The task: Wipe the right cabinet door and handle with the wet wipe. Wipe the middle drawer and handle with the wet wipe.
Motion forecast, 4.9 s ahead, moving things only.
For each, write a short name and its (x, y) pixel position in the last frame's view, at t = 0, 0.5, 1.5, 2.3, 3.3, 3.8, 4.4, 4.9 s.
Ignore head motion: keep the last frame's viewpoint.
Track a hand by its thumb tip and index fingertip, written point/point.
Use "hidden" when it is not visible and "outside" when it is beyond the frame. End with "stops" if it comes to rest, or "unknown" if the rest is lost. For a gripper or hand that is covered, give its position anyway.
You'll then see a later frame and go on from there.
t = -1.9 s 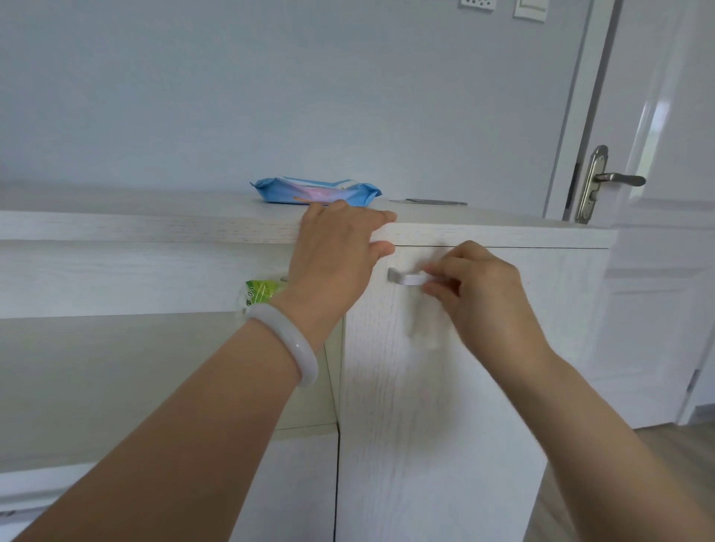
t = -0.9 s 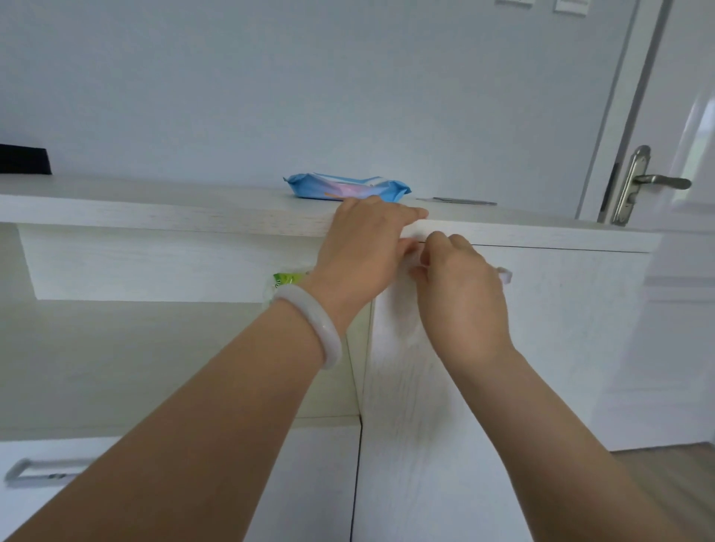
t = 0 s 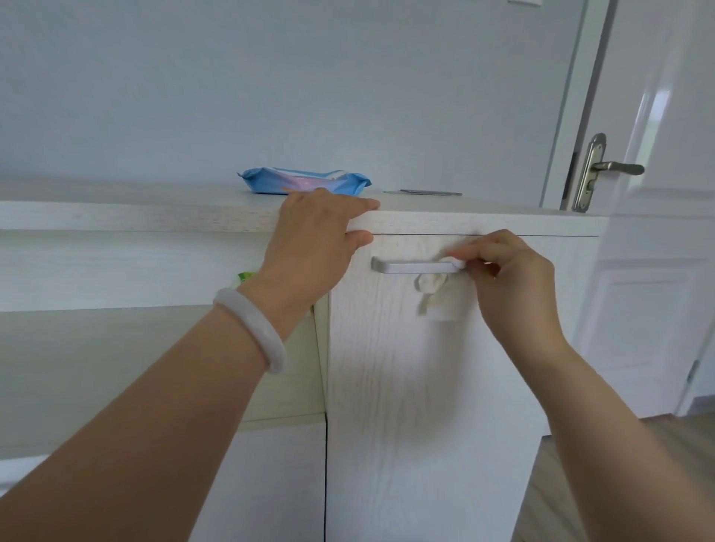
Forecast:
white wet wipe: (446, 291) (434, 297) (395, 298) (203, 419) (45, 475) (73, 466) (67, 471) outside
left hand: (371, 224)/(374, 192) (371, 228)/(374, 195) (326, 270)/(355, 241) (23, 403)/(53, 395) outside outside/(0, 404) outside/(7, 400) outside/(14, 399)
right hand: (474, 265)/(445, 255) (429, 255)/(425, 252) (400, 268)/(396, 269) (236, 395)/(225, 402) (59, 419)/(55, 460) (112, 449)/(60, 441) (68, 453)/(61, 449) (43, 464)/(16, 467)

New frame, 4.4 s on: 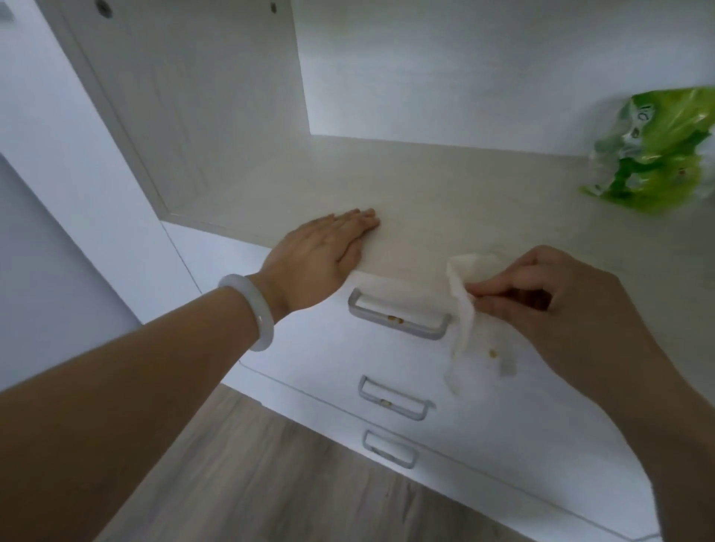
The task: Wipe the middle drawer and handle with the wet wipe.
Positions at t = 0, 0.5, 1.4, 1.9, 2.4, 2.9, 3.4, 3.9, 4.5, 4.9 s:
white wet wipe: (473, 322) (413, 337) (374, 292) (367, 291) (361, 291) (359, 288) (353, 303) (339, 292) (364, 294) (355, 322)
left hand: (363, 238)/(374, 216) (362, 244)/(378, 218) (338, 234)/(359, 207) (334, 231)/(357, 207) (313, 251)/(332, 236) (325, 258)/(333, 235) stops
right hand: (469, 300)/(466, 293) (455, 306)/(445, 302) (373, 321)/(376, 298) (369, 320)/(376, 311) (366, 318)/(370, 318) (352, 312)/(361, 307) (347, 305)/(360, 306) (334, 292)/(347, 301) (355, 317)/(353, 313) (352, 312)/(355, 312)

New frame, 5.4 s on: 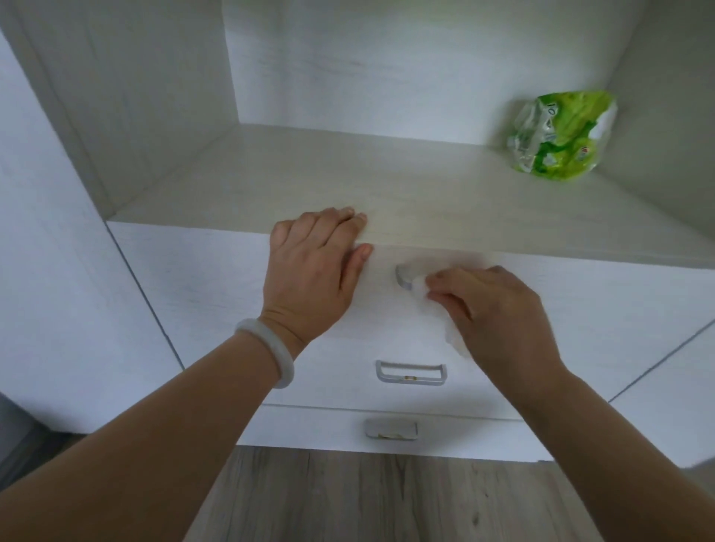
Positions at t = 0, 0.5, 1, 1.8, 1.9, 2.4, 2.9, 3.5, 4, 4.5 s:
white wet wipe: (436, 300) (435, 290) (472, 297) (465, 292) (458, 293) (457, 294) (461, 299) (413, 292) (396, 294) (402, 295)
right hand: (439, 293)/(437, 290) (458, 294)/(442, 285) (499, 281)/(484, 272) (472, 291)/(466, 275) (475, 296)/(464, 276) (469, 299)/(462, 287) (458, 291)/(468, 291) (410, 281)/(417, 278) (407, 288)/(402, 271) (408, 290)/(407, 279)

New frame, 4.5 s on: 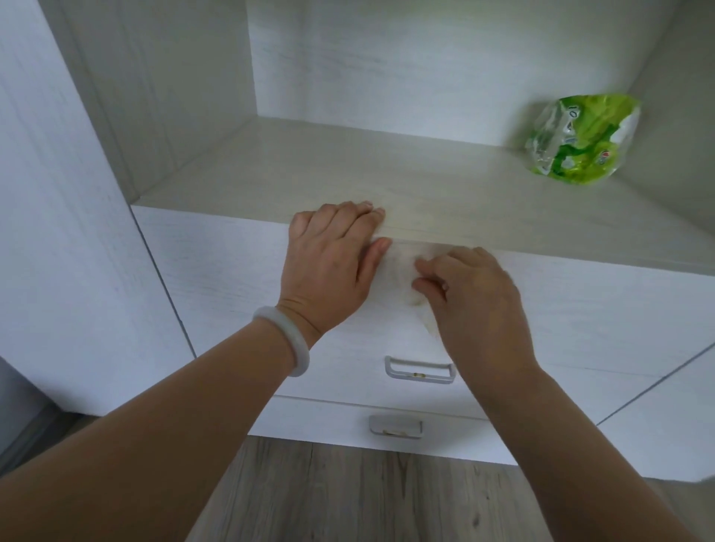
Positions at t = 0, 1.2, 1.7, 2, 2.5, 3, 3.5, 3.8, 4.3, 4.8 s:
white wet wipe: (418, 291) (438, 288) (491, 302) (482, 296) (491, 301) (497, 301) (476, 307) (460, 307) (485, 314) (444, 297)
left hand: (381, 231)/(376, 209) (381, 232)/(376, 212) (391, 238)/(375, 211) stops
right hand: (424, 286)/(423, 275) (436, 287)/(443, 279) (504, 289)/(494, 277) (505, 302)/(494, 279) (504, 290)/(497, 275) (513, 276)/(504, 262) (490, 290)/(484, 277) (463, 282)/(465, 275) (479, 288)/(482, 274) (453, 285)/(457, 277)

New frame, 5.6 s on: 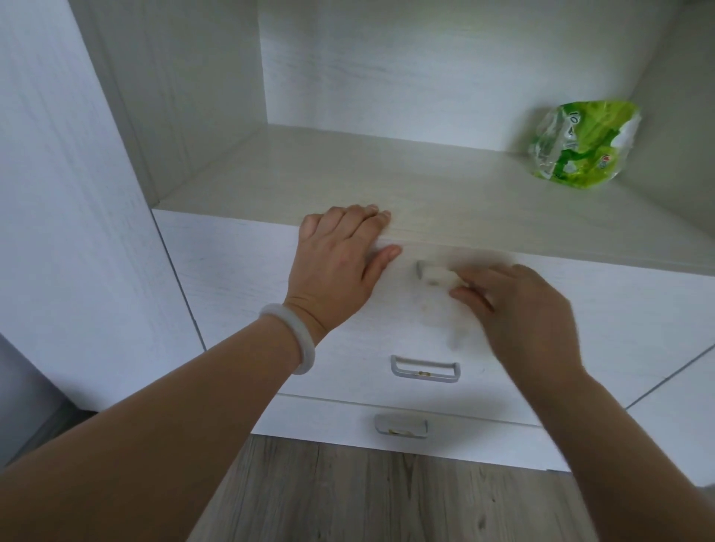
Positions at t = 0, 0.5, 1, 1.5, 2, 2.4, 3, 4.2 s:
white wet wipe: (450, 300) (502, 298) (480, 306) (473, 304) (462, 306) (470, 304) (428, 312) (472, 301)
right hand: (457, 291)/(462, 282) (542, 274)/(538, 266) (502, 291)/(502, 284) (496, 294)/(488, 275) (469, 284)/(474, 273) (478, 282)/(481, 274) (432, 283)/(432, 268) (500, 293)/(493, 272)

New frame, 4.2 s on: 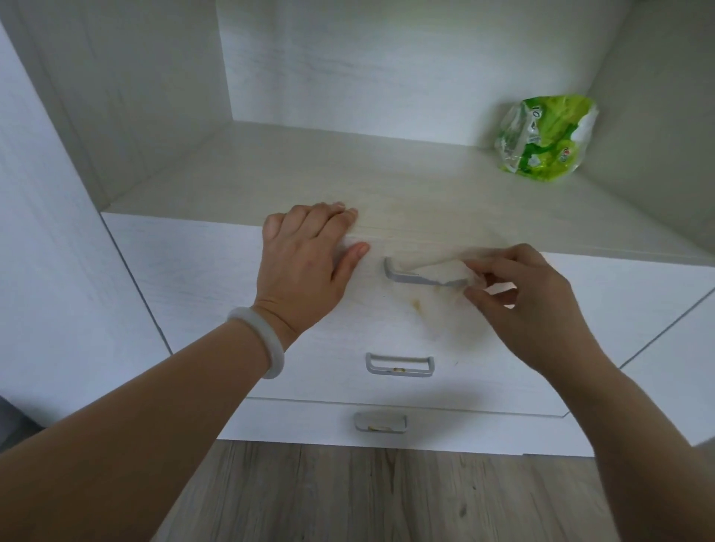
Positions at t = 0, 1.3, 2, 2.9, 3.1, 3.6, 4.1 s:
white wet wipe: (440, 296) (390, 281) (421, 269) (412, 285) (429, 278) (443, 276) (445, 357)
left hand: (362, 238)/(348, 211) (361, 238)/(348, 211) (362, 238)/(348, 210) (362, 238)/(347, 210) (365, 244)/(347, 211) (377, 268)/(349, 210) (371, 301)/(353, 216)
right hand: (466, 287)/(459, 267) (404, 278)/(408, 277) (434, 282)/(454, 285) (424, 285)/(430, 280) (431, 280)/(439, 276) (457, 291)/(458, 295) (466, 355)/(463, 355)

